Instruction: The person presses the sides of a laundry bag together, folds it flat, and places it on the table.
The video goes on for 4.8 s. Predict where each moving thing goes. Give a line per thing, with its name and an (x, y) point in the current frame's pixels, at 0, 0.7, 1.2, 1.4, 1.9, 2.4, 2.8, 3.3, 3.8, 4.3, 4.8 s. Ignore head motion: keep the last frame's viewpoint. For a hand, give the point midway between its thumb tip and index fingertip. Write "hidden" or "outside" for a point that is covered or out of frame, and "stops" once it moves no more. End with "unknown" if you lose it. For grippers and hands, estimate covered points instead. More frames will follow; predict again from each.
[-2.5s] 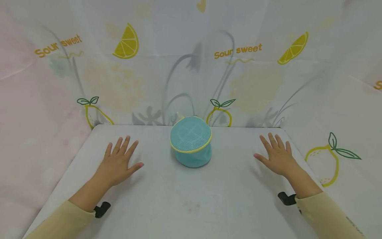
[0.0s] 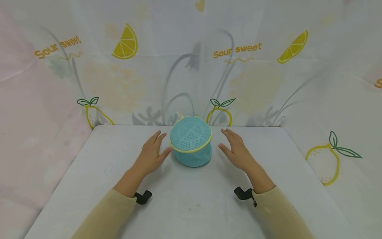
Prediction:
left hand: (165, 141) (171, 135) (173, 131) (173, 131) (176, 132) (178, 133) (180, 134) (183, 137) stops
right hand: (217, 138) (206, 133) (203, 132) (201, 131) (199, 131) unknown

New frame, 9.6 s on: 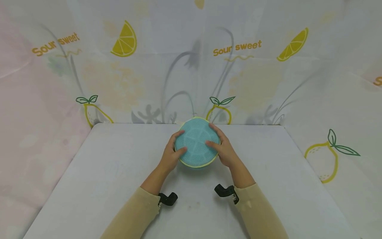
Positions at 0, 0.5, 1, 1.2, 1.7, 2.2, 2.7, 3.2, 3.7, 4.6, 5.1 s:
teal mesh laundry bag with yellow trim: (198, 142) (197, 143) (197, 144) (197, 145) (196, 146) (196, 146) (196, 147) (197, 147) (198, 148) stops

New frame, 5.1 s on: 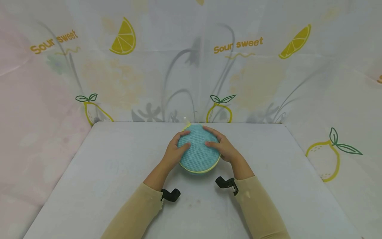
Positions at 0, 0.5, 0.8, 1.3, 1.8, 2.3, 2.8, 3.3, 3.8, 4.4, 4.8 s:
left hand: (187, 138) (186, 140) (186, 141) (187, 140) (180, 135) (180, 134) (182, 135) (180, 138) stops

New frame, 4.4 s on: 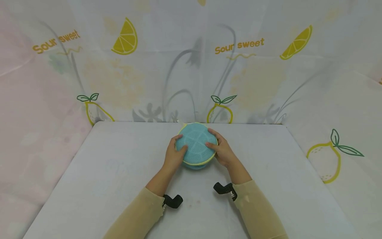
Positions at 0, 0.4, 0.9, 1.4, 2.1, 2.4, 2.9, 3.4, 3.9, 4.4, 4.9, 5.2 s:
left hand: (181, 140) (181, 140) (181, 140) (182, 142) (184, 145) (185, 146) (185, 147) (186, 148) stops
right hand: (203, 137) (202, 137) (202, 138) (202, 140) (203, 142) (202, 143) (200, 144) (199, 145) stops

